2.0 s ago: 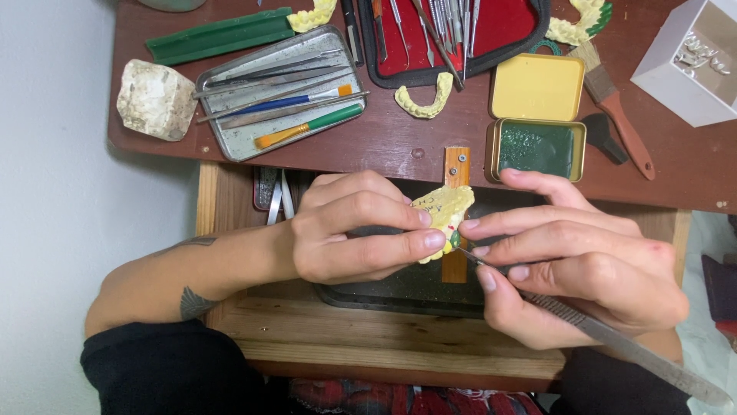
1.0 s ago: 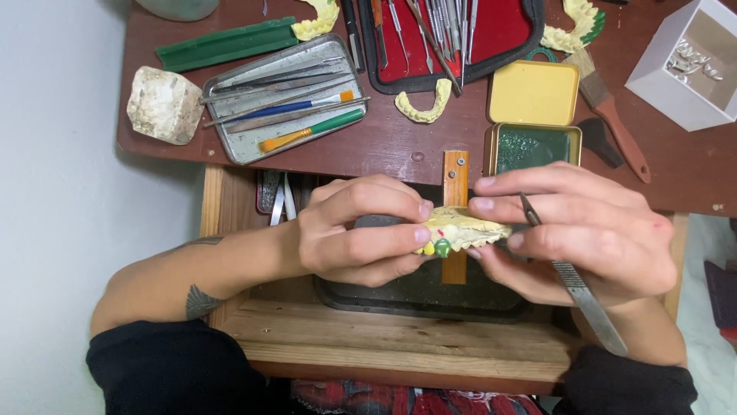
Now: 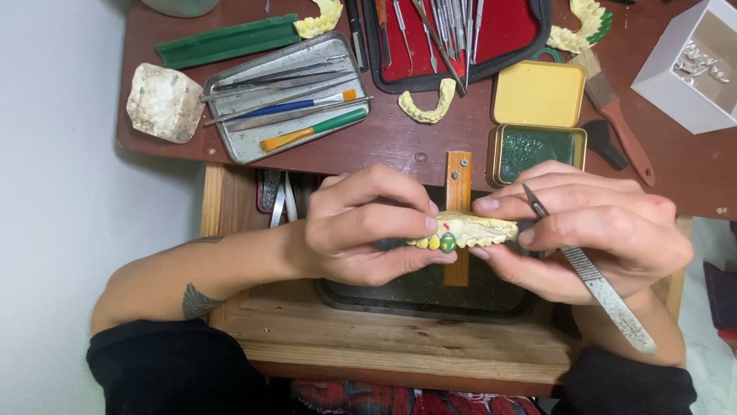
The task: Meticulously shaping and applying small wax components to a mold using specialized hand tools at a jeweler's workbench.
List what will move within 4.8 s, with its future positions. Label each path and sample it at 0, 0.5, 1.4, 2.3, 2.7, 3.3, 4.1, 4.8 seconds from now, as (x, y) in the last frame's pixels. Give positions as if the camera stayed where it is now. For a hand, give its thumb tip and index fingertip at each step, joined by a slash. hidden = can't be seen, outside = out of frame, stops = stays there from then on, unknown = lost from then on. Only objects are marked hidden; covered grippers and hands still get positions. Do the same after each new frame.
yellow dental cast with a green wax tooth: (463, 231) (462, 235) (463, 248) (468, 254) (469, 258) (467, 235) (455, 237) (468, 255)
steel scalpel with a flat ribbed handle: (587, 272) (581, 285) (581, 292) (582, 309) (580, 317) (582, 307) (570, 302) (575, 337)
left hand: (448, 259)/(431, 224) (442, 256)/(429, 230) (440, 265)/(429, 239) (439, 262)/(432, 237) (438, 265)/(431, 239) (445, 258)/(430, 235) (440, 264)/(422, 240) (440, 267)/(430, 234)
right hand: (468, 250)/(524, 243) (473, 261)/(521, 258) (468, 277)/(516, 261) (470, 284)/(523, 283) (463, 291)/(521, 290) (481, 255)/(531, 285) (469, 259)/(525, 279) (466, 300)/(526, 295)

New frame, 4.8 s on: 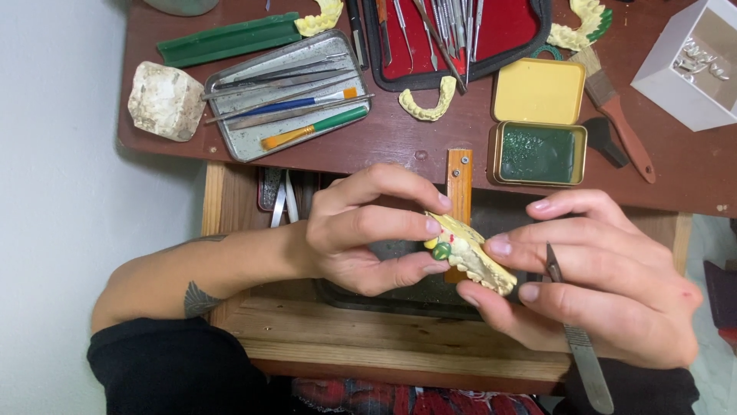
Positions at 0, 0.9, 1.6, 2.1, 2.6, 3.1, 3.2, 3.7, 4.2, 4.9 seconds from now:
yellow dental cast with a green wax tooth: (469, 251) (461, 235) (416, 241) (415, 241) (417, 248) stops
steel scalpel with a flat ribbed handle: (576, 332) (550, 313) (593, 287) (572, 294) (568, 319) (567, 325) (567, 325) (572, 316) (568, 317) (560, 324)
left hand: (441, 263)/(431, 230) (418, 239)/(448, 214) (447, 257)/(428, 217) (443, 252)/(441, 212) (434, 259)/(442, 220) (424, 259)/(444, 224) (427, 257)/(444, 222) (439, 254)/(440, 218) (433, 252)/(444, 218) (428, 253)/(445, 222)
right hand: (467, 297)/(527, 291) (445, 296)/(507, 282) (532, 249)/(556, 236) (484, 272)/(518, 262) (470, 273)/(497, 275) (472, 278)/(493, 274) (474, 277)/(491, 275) (465, 265)/(494, 271) (466, 265)/(493, 274) (467, 272)/(492, 273)

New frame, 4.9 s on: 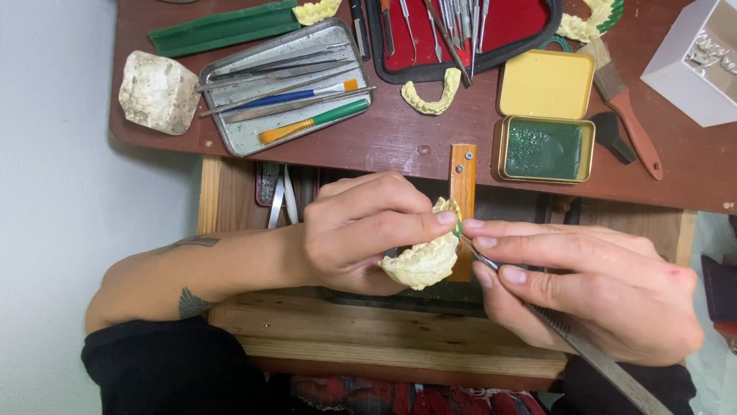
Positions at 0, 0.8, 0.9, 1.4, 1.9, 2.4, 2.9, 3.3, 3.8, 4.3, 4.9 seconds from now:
steel scalpel with a flat ribbed handle: (569, 331) (576, 329) (577, 329) (577, 332) (588, 327) (593, 331) (602, 319) (601, 320) (600, 319) (591, 330) (590, 326)
right hand: (471, 274)/(498, 277) (479, 274)/(504, 269) (479, 273)/(506, 272) (478, 278)/(501, 275) (478, 268)/(512, 274) (479, 273)/(512, 275) (472, 274)/(519, 277) (466, 277)/(508, 277) (469, 276)/(510, 274) (475, 278)/(507, 281) (482, 278)/(507, 274)

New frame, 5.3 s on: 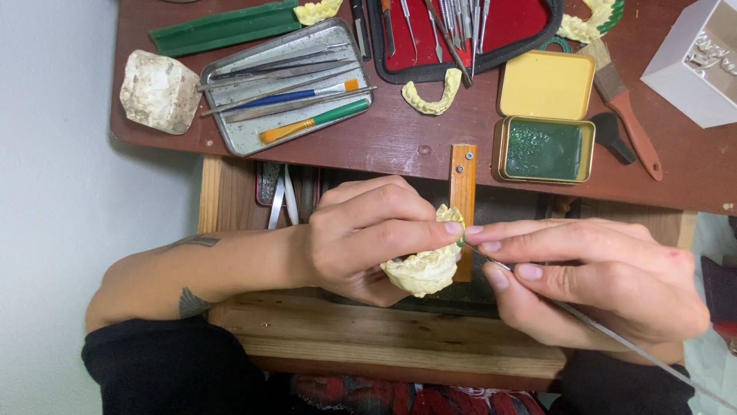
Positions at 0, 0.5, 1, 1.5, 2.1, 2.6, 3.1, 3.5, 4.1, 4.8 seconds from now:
right hand: (484, 270)/(517, 281) (480, 277)/(511, 279) (469, 277)/(512, 280) (469, 274)/(510, 276) (468, 278)/(512, 280) (473, 281)/(516, 281) (474, 286)/(511, 280) (476, 284)/(506, 277) (479, 285)/(509, 289) (486, 278)/(513, 285)

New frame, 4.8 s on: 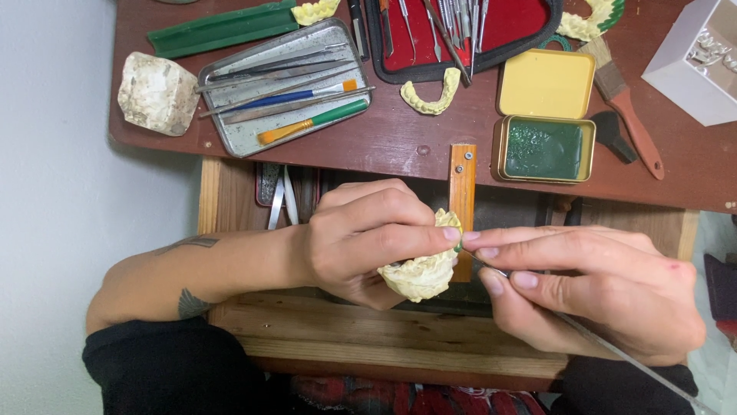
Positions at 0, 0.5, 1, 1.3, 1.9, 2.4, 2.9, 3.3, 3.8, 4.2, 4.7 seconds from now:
yellow dental cast with a green wax tooth: (423, 265) (420, 260) (427, 248) (427, 286) (436, 243) (452, 238) (462, 248) (469, 252) (467, 252) (484, 240) (471, 251)
steel scalpel with a flat ribbed handle: (588, 333) (600, 333) (561, 350) (601, 348) (606, 294) (600, 258) (584, 288) (591, 290) (587, 288) (580, 291) (588, 307)
left hand: (432, 271)/(453, 237) (438, 268)/(449, 234) (450, 258)/(451, 227) (452, 306)/(446, 266) (456, 258)/(448, 228) (435, 273)/(452, 215) (454, 303)/(447, 228) (447, 326)/(444, 222) (445, 329)/(442, 220) (427, 320)/(441, 217) (440, 270)/(441, 168)
right hand: (485, 279)/(511, 286) (489, 282)/(529, 288) (475, 300)/(493, 301) (519, 311)/(561, 312) (519, 285)/(517, 238) (492, 235)/(535, 228) (455, 317)/(539, 267) (469, 317)/(535, 259) (469, 317)/(527, 252) (446, 305)/(519, 241) (476, 289)/(504, 247)

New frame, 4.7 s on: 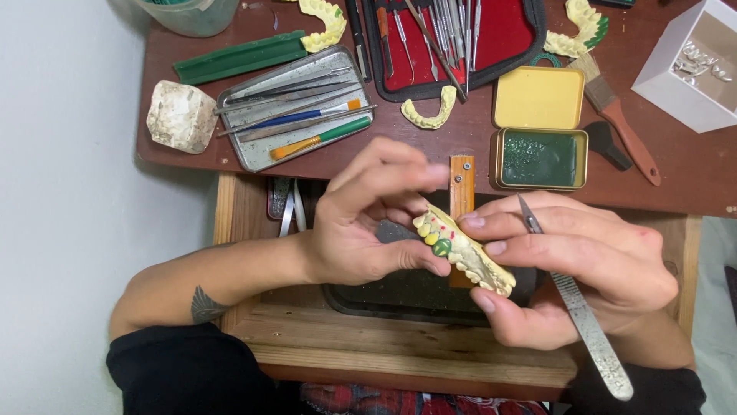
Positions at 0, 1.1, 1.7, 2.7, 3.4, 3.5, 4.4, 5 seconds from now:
yellow dental cast with a green wax tooth: (464, 250) (455, 256) (453, 258) (451, 260) (451, 260) stops
steel scalpel with a flat ribbed handle: (572, 299) (580, 335) (575, 343) (569, 343) (566, 343) (567, 343) (566, 345) (545, 353)
left hand: (437, 269)/(434, 175) (445, 287)/(454, 230) (446, 287)/(454, 229) (442, 282)/(453, 231) (443, 285)/(453, 234) (442, 283)/(452, 232) (440, 285)/(452, 234) (442, 290)/(454, 241)
right hand: (470, 286)/(493, 245) (480, 300)/(497, 298) (485, 299)/(493, 291) (483, 298)/(489, 293) (476, 298)/(491, 299) (475, 295)/(489, 299) (478, 305)/(488, 298) (470, 308)/(485, 315)

